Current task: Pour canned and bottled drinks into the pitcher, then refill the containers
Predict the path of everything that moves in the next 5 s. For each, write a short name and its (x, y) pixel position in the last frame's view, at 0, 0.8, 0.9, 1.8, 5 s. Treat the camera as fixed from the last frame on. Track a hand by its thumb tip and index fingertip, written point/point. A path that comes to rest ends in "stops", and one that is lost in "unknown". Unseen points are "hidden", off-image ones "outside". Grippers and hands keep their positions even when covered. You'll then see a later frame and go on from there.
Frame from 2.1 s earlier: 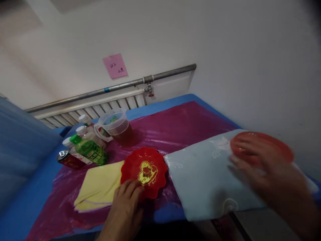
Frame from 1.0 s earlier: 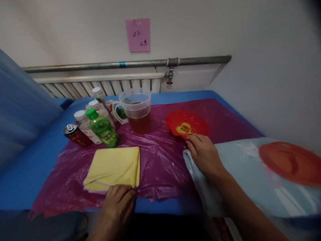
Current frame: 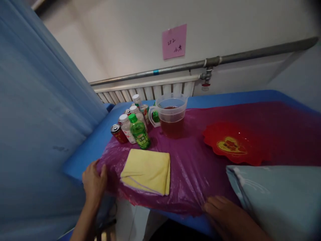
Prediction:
purple plastic sheet: (186, 151) (187, 154) (187, 155) (207, 135) (207, 135)
right hand: (224, 220)/(202, 214) (202, 216)/(204, 219) (199, 217)/(205, 218) unknown

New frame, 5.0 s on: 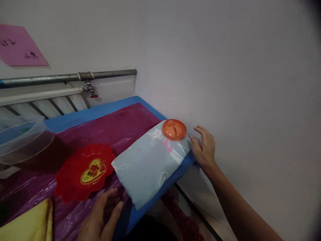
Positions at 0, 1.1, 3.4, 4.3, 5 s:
light blue folded cloth with cat print: (150, 161) (158, 155) (166, 154) (160, 161) (159, 157)
purple plastic sheet: (85, 142) (85, 142) (77, 181) (67, 137) (67, 137)
left hand: (119, 205)/(115, 194) (150, 181)/(148, 174) (109, 219)/(115, 212) (141, 194)/(137, 176) (153, 187)/(147, 167)
right hand: (192, 136)/(192, 129) (179, 147)/(177, 145) (188, 147)/(192, 148) (193, 140)/(195, 135) (160, 142)/(160, 135)

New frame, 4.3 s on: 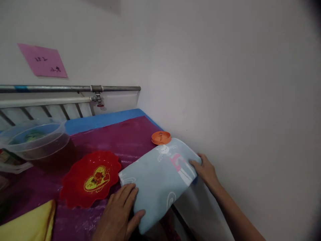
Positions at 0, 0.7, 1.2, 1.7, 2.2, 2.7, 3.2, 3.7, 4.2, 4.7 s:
orange pitcher lid: (161, 137) (161, 137) (159, 138) (112, 144) outside (4, 134) (11, 116) (37, 129) (39, 127) (35, 128)
light blue folded cloth with cat print: (160, 177) (160, 173) (147, 147) stops
left hand: (142, 210)/(138, 190) (152, 204)/(148, 182) (154, 203)/(149, 182) (89, 164)/(96, 153) outside/(5, 156) unknown
right hand: (193, 159)/(194, 154) (161, 157)/(161, 150) (162, 143)/(161, 144) (119, 158)/(113, 159) (22, 175)/(6, 184) (57, 137)/(45, 122) (88, 111)/(82, 104) (92, 109)/(85, 103) (94, 111)/(89, 108) (95, 111)/(90, 107)

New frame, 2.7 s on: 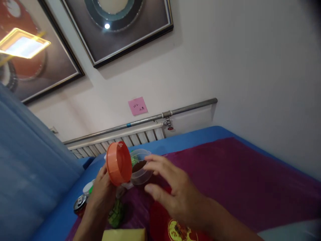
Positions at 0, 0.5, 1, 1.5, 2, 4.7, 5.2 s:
orange pitcher lid: (123, 168) (126, 152) (135, 159) (136, 159) (134, 159) (133, 162) (132, 164)
right hand: (150, 188)/(142, 172) (171, 157)/(165, 151) (174, 155)/(168, 150) (174, 153)/(169, 150) (174, 151)/(170, 148) (148, 183)/(149, 166) (149, 183)/(149, 168)

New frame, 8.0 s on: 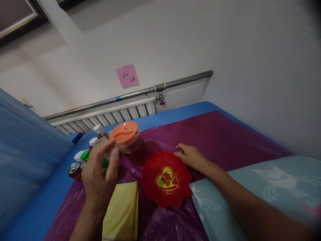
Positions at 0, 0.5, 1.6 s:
red scalloped plate: (167, 179) (167, 177) (167, 167)
left hand: (118, 149)/(117, 140) (145, 179)/(144, 182) (134, 208)/(136, 198)
right hand: (177, 152)/(175, 151) (177, 157)/(178, 159) (182, 154)/(181, 156)

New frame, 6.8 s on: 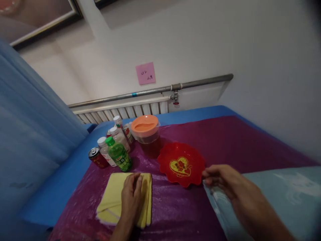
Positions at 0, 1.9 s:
left hand: (140, 177)/(140, 175) (141, 154)/(142, 159)
right hand: (218, 170)/(207, 173) (180, 139)/(182, 143)

